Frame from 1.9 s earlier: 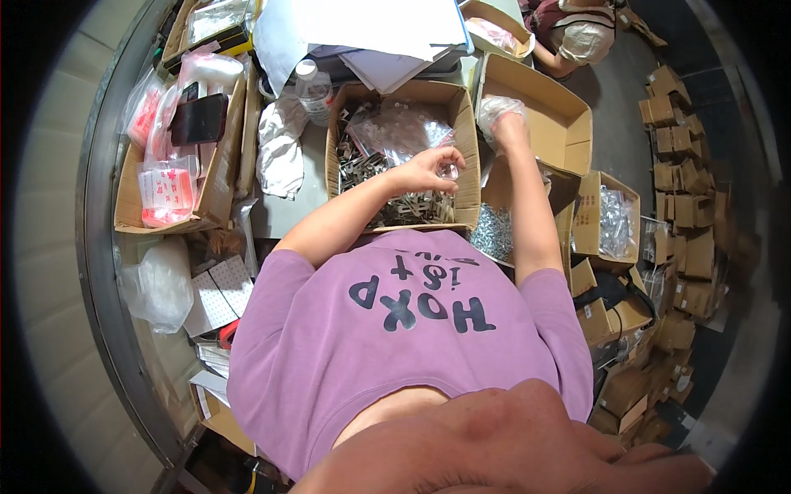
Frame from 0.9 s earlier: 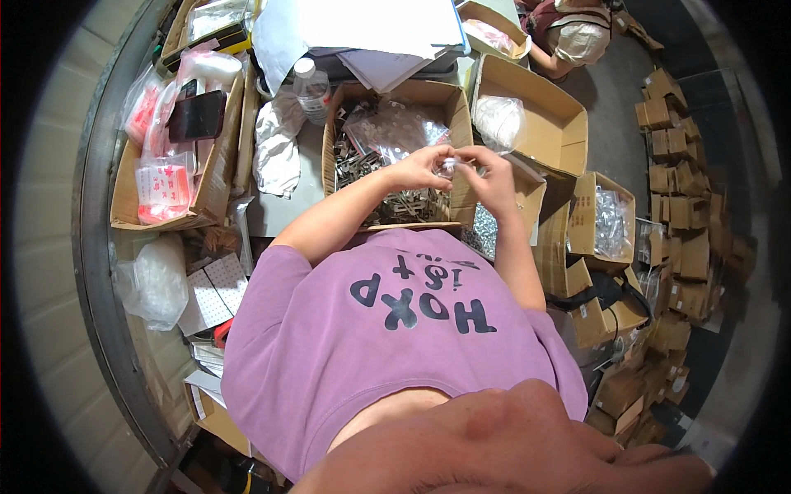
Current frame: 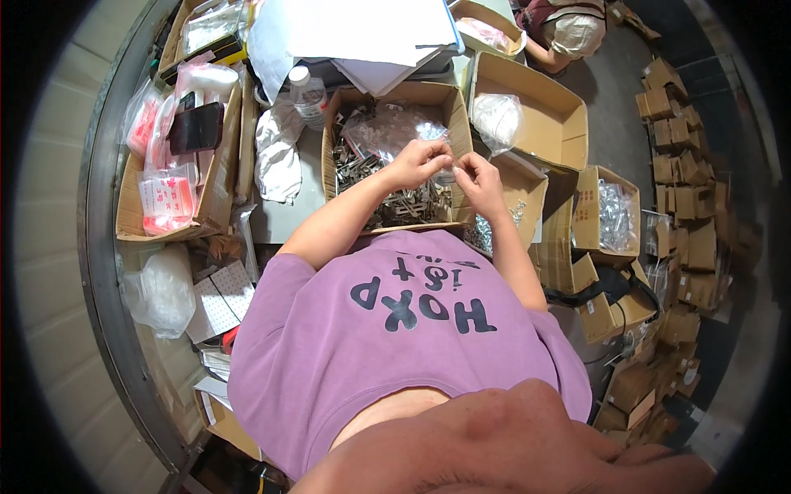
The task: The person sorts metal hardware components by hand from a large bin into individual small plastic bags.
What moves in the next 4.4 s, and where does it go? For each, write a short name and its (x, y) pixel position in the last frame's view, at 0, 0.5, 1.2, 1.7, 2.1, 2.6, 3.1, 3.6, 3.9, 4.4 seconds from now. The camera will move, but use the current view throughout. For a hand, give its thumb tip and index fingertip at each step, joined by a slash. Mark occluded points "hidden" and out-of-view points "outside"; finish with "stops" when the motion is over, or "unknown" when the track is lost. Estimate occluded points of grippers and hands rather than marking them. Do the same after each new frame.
small clear zip bag: (446, 178) (567, 171) hidden hidden hidden hidden hidden hidden hidden hidden
left hand: (446, 160)/(446, 162) (437, 166)/(430, 149) (436, 143)/(439, 138) (436, 150)/(428, 150) (440, 160)/(429, 152) (436, 160)/(439, 139) (431, 140)/(421, 122) stops
right hand: (456, 171)/(462, 170) (591, 175)/(589, 182) (466, 164)/(469, 159) (463, 165)/(467, 159) (450, 171)/(450, 158) (436, 181)/(433, 164) (436, 181)/(437, 181) (453, 171)/(454, 164) (438, 179)/(439, 177) (440, 179)/(445, 177)

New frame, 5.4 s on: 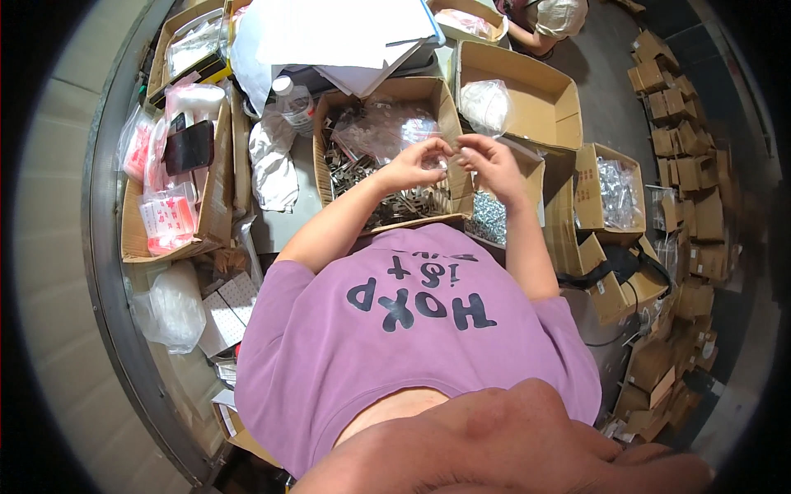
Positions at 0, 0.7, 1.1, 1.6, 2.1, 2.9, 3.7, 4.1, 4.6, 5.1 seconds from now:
small white plastic piece: hidden hidden hidden hidden hidden hidden (501, 114) (440, 164) hidden hidden
left hand: (444, 176)/(450, 155) (446, 175)/(450, 152) (446, 177)/(450, 154) (445, 179)/(451, 156) (446, 184)/(453, 162) (444, 176)/(449, 154) (445, 179)/(450, 158) (443, 183)/(456, 159) (445, 158)/(444, 161) (439, 151)/(439, 156)
right hand: (466, 152)/(459, 144) (487, 191)/(490, 188) (485, 185)/(487, 181) (488, 192)/(485, 186) (474, 163)/(474, 157) (483, 115)/(481, 110) (498, 119)/(500, 112) (450, 170)/(449, 160) (453, 166)/(458, 161) (470, 175)/(476, 178)

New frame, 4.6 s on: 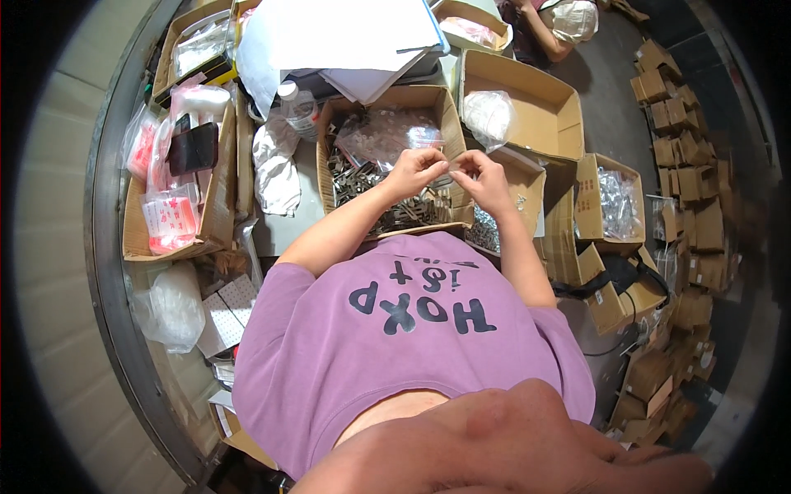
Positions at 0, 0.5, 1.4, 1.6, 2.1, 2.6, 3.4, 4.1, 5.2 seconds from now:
left hand: (445, 166)/(444, 169) (439, 159)/(439, 164) (410, 144)/(408, 140) (403, 134)/(401, 129) (414, 133)/(410, 132) (426, 154)/(424, 142) (425, 148)/(420, 124) (422, 143)/(414, 117) (423, 142)/(415, 118)
right hand: (452, 174)/(457, 169) (469, 183)/(475, 187) (491, 160)/(492, 159) (461, 168)/(463, 165) (460, 171)/(462, 167) (439, 165)/(440, 154) (429, 174)/(429, 168) (431, 192)/(432, 187) (420, 197)/(425, 194)

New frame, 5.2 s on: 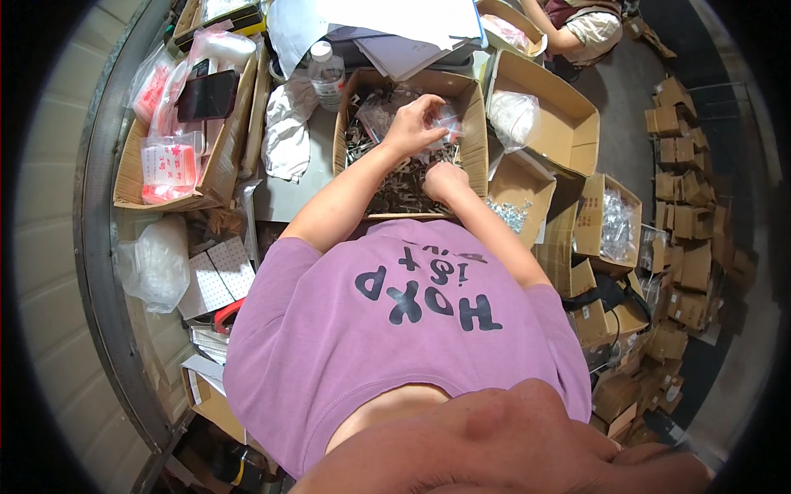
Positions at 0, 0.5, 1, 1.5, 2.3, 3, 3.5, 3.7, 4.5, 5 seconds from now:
small clear zip bag: (446, 121) (444, 120) (454, 148) (452, 159) (459, 200) (459, 186) (459, 182) (459, 182) (461, 175) (462, 173)
left hand: (446, 130)/(442, 104) (445, 129)/(440, 103) (450, 156)/(458, 133) (455, 177)/(465, 157) (458, 222)/(474, 196) (464, 207)/(473, 182) (464, 204)/(472, 178) (464, 204)/(473, 177) (467, 199)/(477, 171) (467, 195)/(475, 168)
right hand: (430, 184)/(435, 182) (425, 191)/(429, 186) (468, 159)/(465, 153) (494, 156)/(495, 155) (498, 203)/(497, 198) (493, 201)/(495, 196) (493, 201)/(493, 194) (500, 198)/(500, 189) (496, 115)/(497, 105) (515, 112)/(518, 111)

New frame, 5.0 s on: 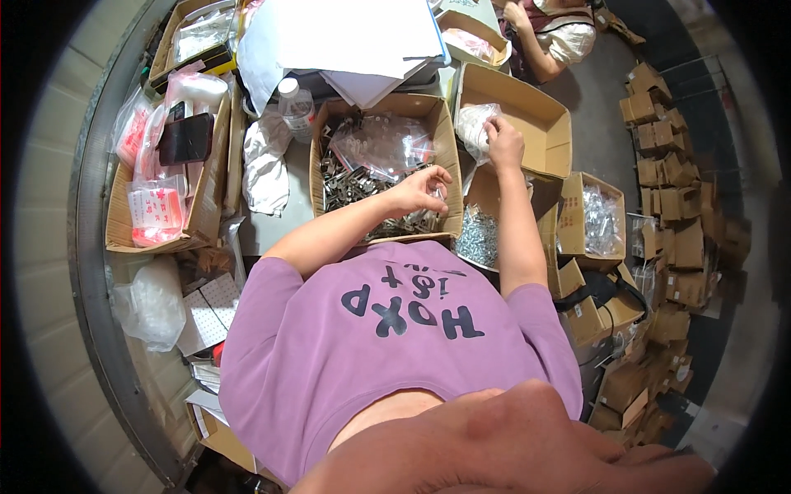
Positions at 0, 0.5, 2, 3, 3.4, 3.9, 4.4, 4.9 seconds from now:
small clear zip bag: (438, 191) (434, 185) (455, 187) hidden hidden hidden hidden hidden
small clear zip bag: hidden hidden hidden (401, 145) (403, 143) (417, 149) (412, 155) (408, 156)
small white plastic piece: (487, 125) (466, 156) hidden hidden hidden hidden hidden hidden
left hand: (445, 213)/(450, 185) (443, 208)/(448, 178) (434, 171)/(436, 171) (382, 121)/(377, 114) (394, 126)/(388, 119) (417, 146)/(418, 132) (414, 147)/(405, 142) (421, 156)/(408, 147)
right hand: (485, 124)/(488, 122) (475, 163)/(475, 155) (480, 196)/(484, 201) (425, 155)/(423, 151) (425, 151)/(425, 149) (428, 143)/(429, 137) (437, 141)/(441, 132) (421, 165)/(420, 154)

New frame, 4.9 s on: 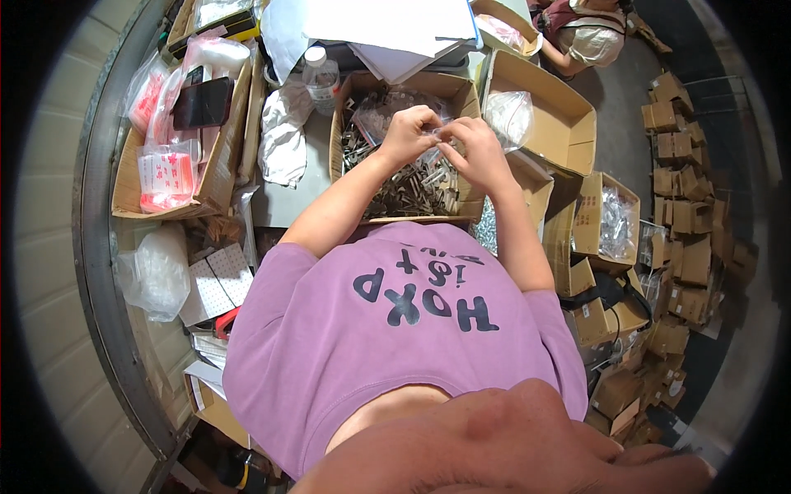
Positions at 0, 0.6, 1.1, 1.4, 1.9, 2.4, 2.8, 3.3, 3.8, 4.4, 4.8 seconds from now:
small clear zip bag: (434, 136) (432, 124) (436, 125) (443, 146) (450, 153) (451, 159) (453, 166) (451, 164) (450, 162) (452, 167) (459, 165)
flat metal bracket: hidden (433, 191) (438, 185) (479, 148) hidden hidden hidden hidden hidden hidden hidden
small silver screws: hidden hidden hidden hidden hidden (492, 194) (471, 157) hidden hidden hidden hidden
left hand: (446, 138)/(434, 128) (439, 129)/(435, 111) (439, 133)/(437, 113) (446, 159)/(451, 138) (458, 178)/(464, 154) (459, 181)/(464, 158) (458, 191)/(465, 168) (457, 188)/(464, 166) (458, 185)/(463, 163) (457, 184)/(470, 162) (460, 157)/(460, 159)
right hand: (446, 146)/(446, 135) (435, 192)/(437, 184) (442, 185)/(444, 186) (482, 155)/(481, 155) (502, 176)/(502, 174) (492, 193)/(492, 187) (485, 154)/(488, 151) (497, 122)/(501, 112) (517, 124)/(521, 118) (465, 172)/(466, 163) (471, 165)/(475, 158)

